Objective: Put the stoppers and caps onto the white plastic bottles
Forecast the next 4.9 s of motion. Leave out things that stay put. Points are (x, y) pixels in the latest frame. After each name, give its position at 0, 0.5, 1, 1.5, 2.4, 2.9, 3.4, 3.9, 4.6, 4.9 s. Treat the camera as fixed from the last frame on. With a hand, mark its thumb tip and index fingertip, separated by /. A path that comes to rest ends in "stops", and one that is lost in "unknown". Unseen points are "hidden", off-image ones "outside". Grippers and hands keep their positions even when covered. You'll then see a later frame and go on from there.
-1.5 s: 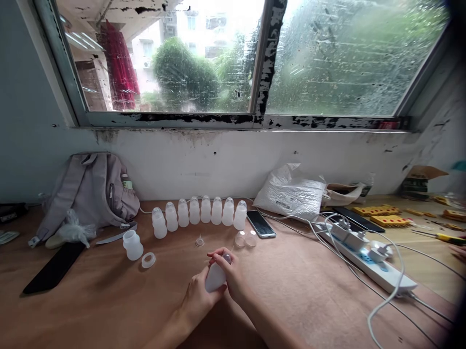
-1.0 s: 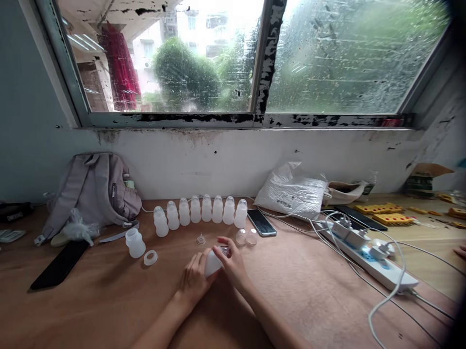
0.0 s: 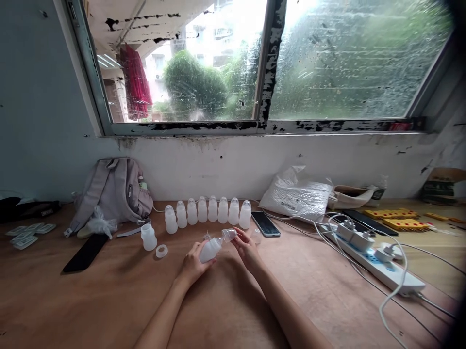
white plastic bottle: (210, 251) (213, 251) (213, 251) (214, 245) (208, 253) (173, 229) (162, 229) stops
clear bottle cap: (229, 235) (224, 243) (224, 245) (223, 236) (207, 237) (170, 212) (159, 216) stops
left hand: (214, 258)/(210, 242) (215, 260)/(212, 242) (215, 259)/(212, 242) (214, 254)/(209, 241) (207, 244)/(202, 230) (174, 217)/(170, 212) (161, 216)/(157, 214) (161, 218)/(157, 215) (172, 252)/(172, 240) (172, 251)/(173, 244)
right hand: (236, 235)/(234, 228) (231, 240)/(227, 234) (229, 241)/(227, 236) (225, 244)/(226, 231) (221, 247)/(219, 243) (219, 247)/(218, 243) (220, 246)/(219, 243) (220, 248)/(219, 245) (210, 251)/(208, 241) (207, 248)/(203, 239)

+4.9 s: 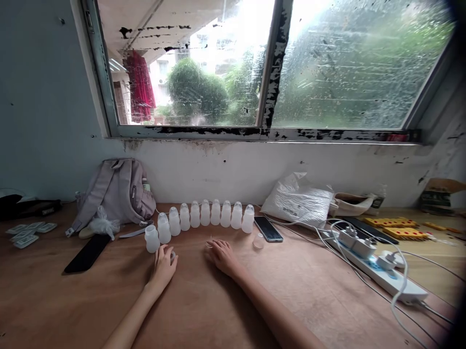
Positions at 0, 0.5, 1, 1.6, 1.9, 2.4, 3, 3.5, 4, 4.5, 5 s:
white plastic bottle: (151, 239) (151, 239) (151, 239) (151, 239) (151, 239) (151, 239) (151, 239) (151, 239) (145, 235) (208, 254) (209, 255)
white screw ring: (173, 256) (207, 247) (207, 251) (218, 254) (220, 256) (221, 255) (213, 255) (215, 246) (217, 243) (218, 248) (218, 251)
clear nipple stopper: (210, 244) (218, 248) (219, 249) (218, 257) (219, 258) (221, 257) (215, 256) (219, 248) (222, 245) (223, 247) (222, 249)
left hand: (175, 254)/(175, 247) (214, 253)/(211, 242) (213, 254)/(211, 247) (214, 250)/(218, 251) (218, 262)/(222, 254) (219, 260)/(222, 255) (208, 246)/(213, 252) (186, 238)/(184, 231) (158, 230)/(143, 231) (212, 259)/(209, 246) (213, 261)/(210, 248)
right hand: (210, 252)/(206, 243) (222, 248)/(217, 244) (221, 249)/(217, 245) (220, 254)/(223, 256) (223, 257)/(226, 259) (222, 257)/(223, 255) (217, 254)/(220, 264) (223, 250)/(224, 257) (225, 247)/(224, 252) (228, 247)/(223, 245) (225, 248)/(226, 257)

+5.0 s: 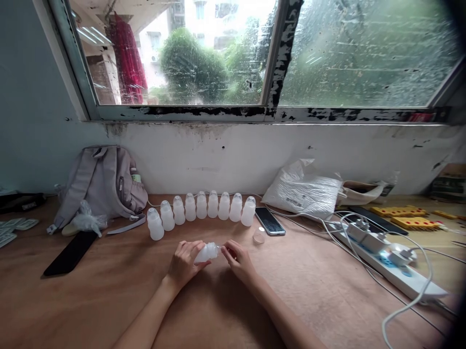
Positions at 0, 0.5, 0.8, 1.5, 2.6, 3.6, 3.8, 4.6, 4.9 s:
white plastic bottle: (205, 254) (206, 257) (212, 265) (215, 278) (210, 255) (209, 254) (212, 253) (141, 238) (141, 236)
clear bottle cap: (259, 236) (259, 236) (259, 236) (259, 236) (233, 234) (222, 239) (224, 241) (139, 226) (138, 224)
white screw ring: (214, 250) (215, 252) (220, 251) (222, 256) (219, 248) (217, 245) (219, 246) (140, 231) (139, 228)
left hand: (209, 261)/(206, 246) (212, 266)/(208, 249) (220, 263)/(218, 253) (226, 285)/(228, 275) (218, 266)/(212, 241) (217, 263)/(208, 250) (218, 262)/(210, 248) (150, 243)/(136, 234) (151, 240)/(132, 231)
right hand: (223, 247)/(224, 256) (222, 246)/(226, 253) (220, 250)/(215, 243) (215, 256)/(215, 256) (240, 232)/(237, 228) (218, 242)/(223, 239) (220, 240)/(223, 238) (239, 240)/(240, 237) (240, 241)/(239, 238)

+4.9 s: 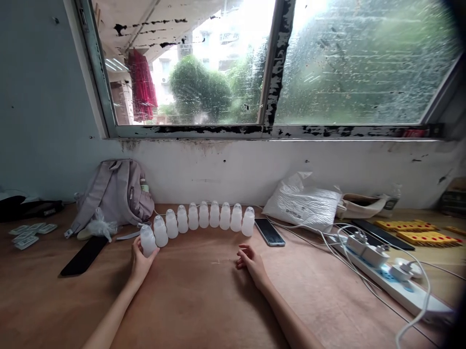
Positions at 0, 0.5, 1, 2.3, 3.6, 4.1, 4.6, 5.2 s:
white plastic bottle: (248, 223) (248, 223) (248, 223) (226, 274) (226, 267) (215, 265) (216, 265) (206, 244)
clear bottle cap: (250, 211) (250, 211) (250, 211) (240, 255) (249, 243) stops
white screw ring: hidden hidden hidden (236, 258) (230, 250) (223, 244) (226, 246) (232, 252)
clear nipple stopper: hidden hidden hidden hidden (233, 245) (226, 237) (230, 241) (234, 249)
left hand: (156, 246)/(140, 236) (205, 259)/(205, 249) (209, 256)/(207, 246) (228, 265)/(231, 272) (230, 281)/(228, 271) (212, 263)/(228, 265) (215, 263)/(227, 267) (204, 244)/(209, 242)
right hand: (239, 249)/(239, 247) (266, 240)/(269, 234) (259, 239)/(262, 226) (239, 242)/(238, 255) (226, 247)/(226, 250) (231, 245)/(225, 242) (236, 239)/(231, 243) (233, 244)/(231, 245)

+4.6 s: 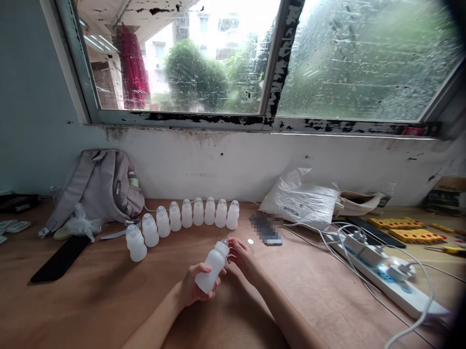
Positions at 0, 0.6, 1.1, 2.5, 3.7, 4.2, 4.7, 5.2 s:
white plastic bottle: (211, 269) (200, 244) (216, 252) (244, 222) stops
white screw ring: (222, 248) (228, 254) (227, 259) (227, 259) (195, 251) (173, 245) stops
clear nipple stopper: (226, 242) (230, 249) hidden (227, 251) (199, 247) (210, 247) stops
left hand: (210, 268)/(223, 271) (198, 245)/(204, 243) (214, 262)/(212, 248) (205, 257)/(207, 251) (199, 255)/(199, 241) (177, 245)/(177, 237) (177, 246)/(178, 236) (189, 251)/(193, 238)
right hand: (233, 241)/(228, 244) (230, 245)/(227, 246) (219, 257)/(220, 246) (250, 246)/(249, 239) (200, 243)/(203, 248) (212, 245)/(211, 242) (212, 245)/(211, 235) (229, 208)/(232, 198)

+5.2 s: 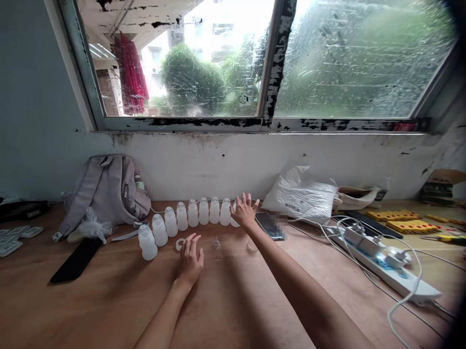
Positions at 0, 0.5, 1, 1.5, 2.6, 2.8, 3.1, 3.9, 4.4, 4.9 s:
white plastic bottle: (235, 217) (227, 254) (230, 264) (226, 269) (213, 250) (214, 250) (216, 251) (217, 260) (220, 264) (213, 244)
clear bottle cap: (237, 205) (240, 241) (243, 247) (246, 248) (242, 241) (244, 242) (249, 241) stops
white screw ring with nipple: hidden (235, 245) (239, 253) (240, 254) (221, 241) (221, 241) (224, 241) (224, 239) (237, 243) (229, 260)
left hand: (199, 249)/(201, 236) (228, 271)/(219, 244) (236, 267)/(235, 266) (224, 259)/(236, 272) (214, 257)/(210, 238) (214, 257)/(210, 239) (219, 259)/(212, 241) (217, 254)/(228, 259) (224, 261)/(225, 265) (215, 252)/(207, 238)
right hand: (233, 207)/(236, 197) (241, 230)/(240, 233) (243, 237)/(242, 246) (247, 239)/(243, 246) (245, 240)/(240, 233) (248, 242)/(241, 234) (240, 241)/(238, 231) (235, 244)/(232, 238) (245, 238)/(240, 238) (230, 250)/(227, 241)

